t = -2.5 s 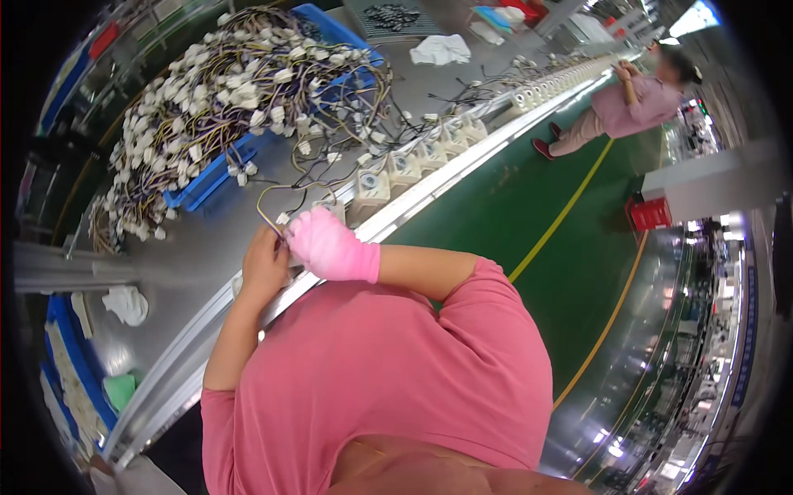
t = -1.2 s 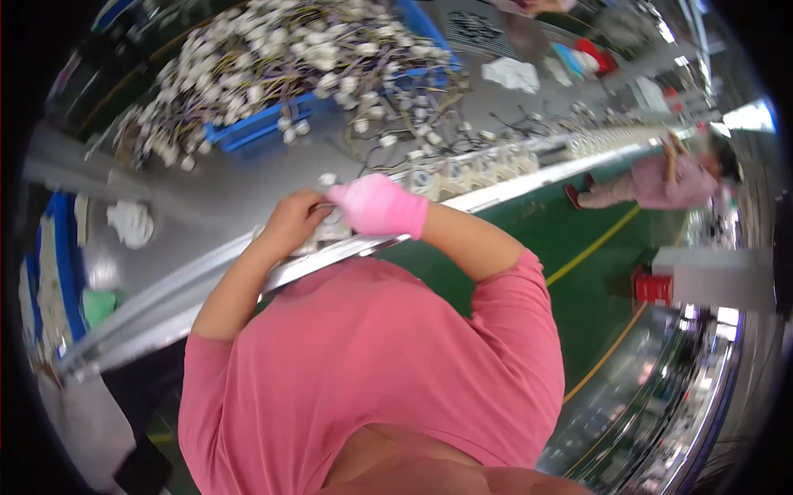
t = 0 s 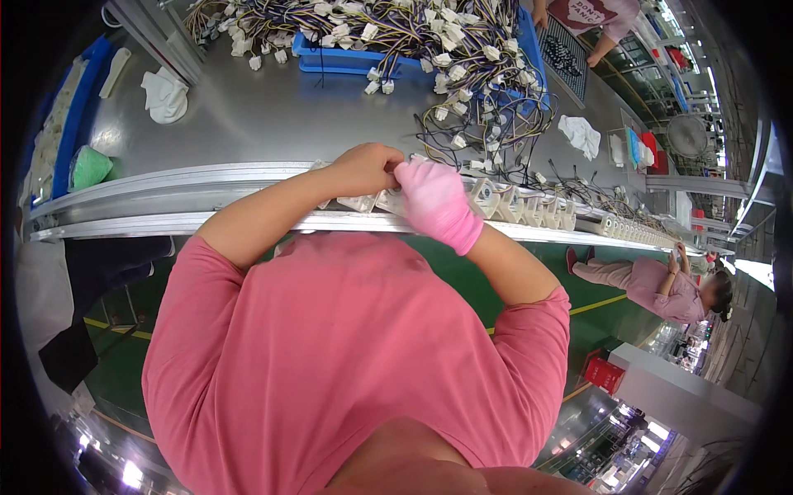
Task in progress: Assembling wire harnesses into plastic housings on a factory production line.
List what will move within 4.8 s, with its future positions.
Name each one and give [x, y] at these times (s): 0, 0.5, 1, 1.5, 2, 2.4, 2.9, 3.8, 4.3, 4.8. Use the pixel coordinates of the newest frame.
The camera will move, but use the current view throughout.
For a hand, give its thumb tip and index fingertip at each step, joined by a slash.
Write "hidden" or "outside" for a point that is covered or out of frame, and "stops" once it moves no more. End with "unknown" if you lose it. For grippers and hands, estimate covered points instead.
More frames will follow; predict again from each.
wire harness with white connector: hidden hidden hidden hidden [522, 82] [508, 72] [415, 79] [344, 105] [343, 130] [335, 136]
white plastic housing: [394, 200] [399, 201] [399, 202] [410, 192] stops
left hand: [399, 184]/[395, 178] [406, 186]/[399, 178] [403, 187]/[398, 178] [398, 179]/[395, 173] [384, 112]/[390, 106] [460, 88]/[464, 78] [295, 62]/[290, 104] [386, 125]/[378, 140] [364, 171]/[360, 164] [352, 177]/[359, 169]
right hand: [407, 188]/[408, 182] [418, 187]/[424, 185] [418, 186]/[423, 170] [466, 116]/[475, 105] [527, 72]/[526, 70] [537, 32]/[523, 15] [535, 68]/[535, 68] [391, 156]/[395, 134] [370, 192]/[381, 182] [361, 196]/[367, 184]

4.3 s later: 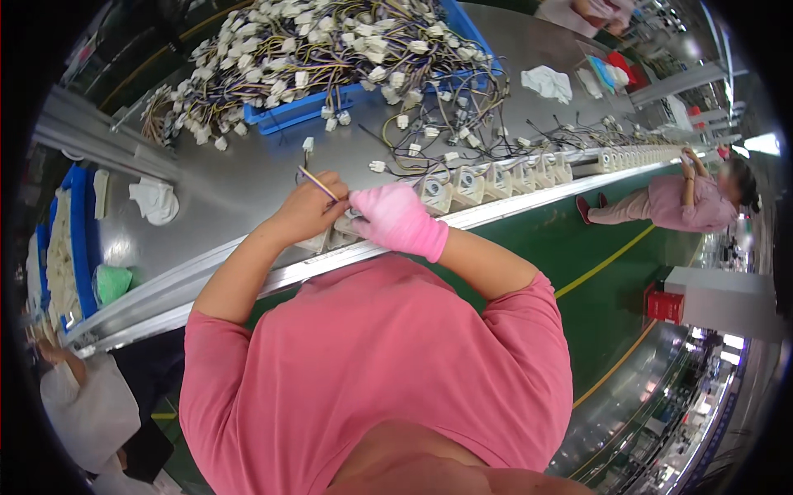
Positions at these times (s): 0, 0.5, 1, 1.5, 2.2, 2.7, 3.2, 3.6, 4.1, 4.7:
wire harness with white connector: [312, 177] [308, 185] [313, 176] [307, 180] [343, 177] [360, 190] [351, 199] [352, 182] [361, 199] [358, 201]
left hand: [345, 205]/[339, 200] [339, 214]/[342, 205] [354, 211]/[355, 203] [341, 218]/[345, 209] [349, 214]/[351, 207] [350, 217]/[353, 209] [348, 215]/[349, 208] [350, 213]/[355, 205] [347, 214]/[352, 206] [348, 222]/[353, 207]
right hand: [359, 221]/[364, 209] [352, 228]/[354, 215] [365, 219]/[363, 201] [348, 228]/[344, 210] [357, 205]/[352, 195] [370, 219]/[364, 205] [357, 210]/[360, 204] [364, 210]/[365, 203] [365, 210]/[371, 205] [365, 211]/[370, 211]

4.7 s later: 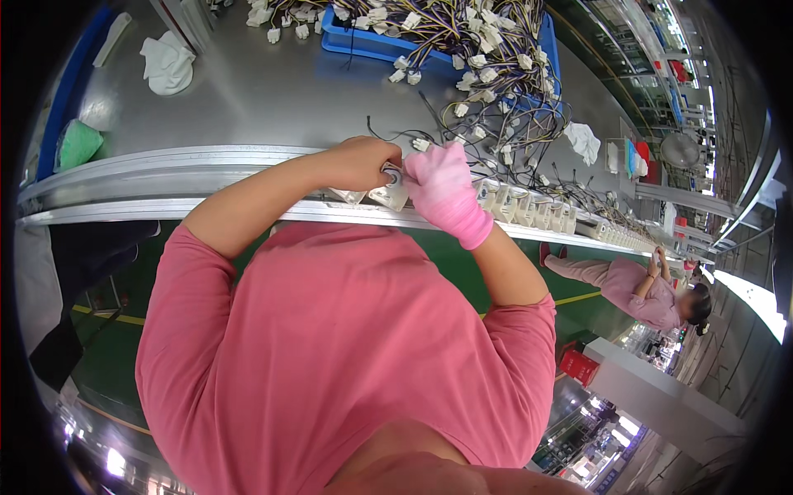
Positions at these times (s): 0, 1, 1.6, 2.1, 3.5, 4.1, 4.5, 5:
wire harness with white connector: [399, 163] [421, 140] stops
wire harness with white connector: hidden [547, 106] [396, 61] [351, 72] [355, 117] [330, 122] [322, 113] [349, 105]
white plastic housing: [349, 194] [349, 194] [349, 194] [349, 194] [349, 194] [335, 185] [319, 182] [324, 181]
white plastic housing: [390, 193] [422, 182] stops
left hand: [387, 180]/[393, 167] [349, 178]/[327, 187] [413, 121]/[414, 105] [289, 52]/[287, 101] [369, 160]/[364, 153] [338, 164]/[339, 155] [317, 156]/[322, 152] [322, 158]/[334, 147]
right hand: [408, 178]/[416, 180] [575, 96]/[563, 89] [525, 70]/[494, 44] [480, 92]/[482, 85] [369, 181]/[386, 170] [347, 183]/[357, 163] [338, 183]/[343, 176] [344, 174]/[344, 137]

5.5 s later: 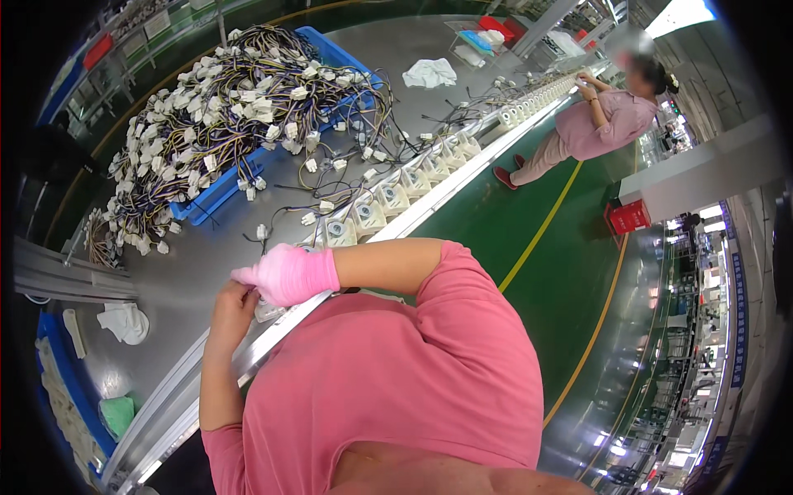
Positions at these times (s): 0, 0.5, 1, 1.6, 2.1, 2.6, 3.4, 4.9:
wire harness with white connector: [349, 189] [349, 189] hidden hidden hidden hidden hidden [337, 212]
wire harness with white connector: [261, 249] [264, 254] [265, 264] [278, 255] [277, 261] [269, 245] [269, 245] [274, 249]
white plastic housing: [266, 308] [268, 307] [275, 303] [280, 300] [280, 301] [282, 279] [281, 280] [283, 287]
white plastic housing: [310, 245] [310, 245] hidden hidden hidden hidden hidden [312, 262]
left hand: [254, 293]/[251, 288] [258, 294]/[254, 294] [267, 290]/[263, 284] [276, 286]/[270, 285] [276, 288]/[271, 284] [254, 302]/[256, 304] [265, 294]/[270, 306] [265, 292]/[274, 310]
right hand: [266, 292]/[257, 281] [280, 291]/[278, 282] [277, 286]/[272, 283] [281, 280]/[285, 274] [280, 274]/[267, 266] [293, 248]/[282, 230] [301, 256]/[293, 233] [473, 129]/[481, 129]

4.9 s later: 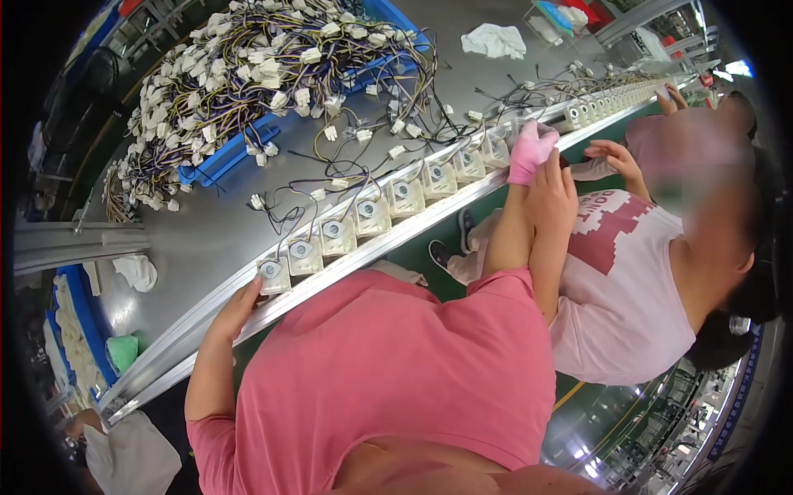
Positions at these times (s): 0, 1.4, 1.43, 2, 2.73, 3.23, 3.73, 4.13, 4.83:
wire harness with white connector: [316, 202] [397, 154] [397, 154] [387, 150] hidden hidden hidden hidden hidden
wire harness with white connector: [275, 226] [374, 173] [374, 172] [366, 175] hidden hidden hidden hidden hidden
white plastic housing: [274, 275] [390, 206] [390, 206] [392, 204] [397, 209] [397, 209] [397, 209] hidden hidden
white plastic housing: [305, 255] [418, 190] [418, 190] [412, 189] [426, 191] [426, 191] [426, 191] hidden hidden
white plastic housing: [337, 235] [448, 175] [449, 175] [442, 174] hidden hidden hidden hidden hidden
white plastic housing: [372, 215] [466, 164] [466, 164] [458, 162] hidden hidden hidden hidden hidden
white plastic housing: [405, 196] [491, 152] [489, 152] [482, 150] hidden hidden hidden hidden hidden
white plastic housing: [439, 179] [532, 139] [533, 139] [528, 138] hidden hidden hidden hidden hidden
white plastic housing: [468, 163] [552, 131] [552, 131] [548, 131] hidden hidden hidden hidden hidden
white plastic housing: [494, 151] [566, 124] [567, 124] [563, 124] hidden hidden hidden hidden hidden
left hand: [257, 274]/[270, 286] [373, 201]/[381, 214] [370, 203]/[378, 216] [361, 230]/[365, 224] [343, 238]/[345, 228] [284, 370]/[282, 357] [257, 411]/[255, 401] [207, 411]/[206, 405] [155, 405]/[154, 401]
right hand: [530, 121]/[541, 122] [538, 146]/[558, 134] [540, 147]/[560, 135] [547, 119]/[567, 111] [433, 199]/[433, 161] [278, 352]/[247, 348] [209, 383]/[193, 394] [170, 351]/[150, 345] [155, 360]/[134, 348]

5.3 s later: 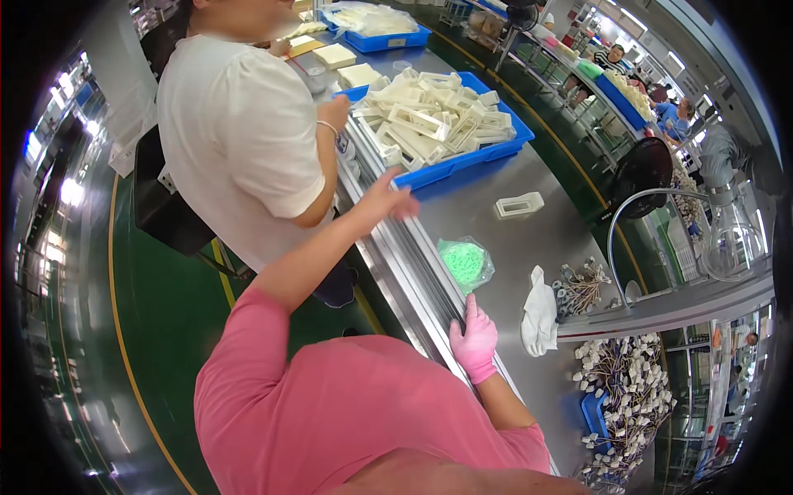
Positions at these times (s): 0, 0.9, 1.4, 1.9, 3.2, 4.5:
left hand: [407, 191]/[402, 171] [424, 149]/[426, 150] [418, 194]/[398, 182] [429, 189]/[410, 171] [425, 221]/[424, 193] [435, 231]/[435, 226]

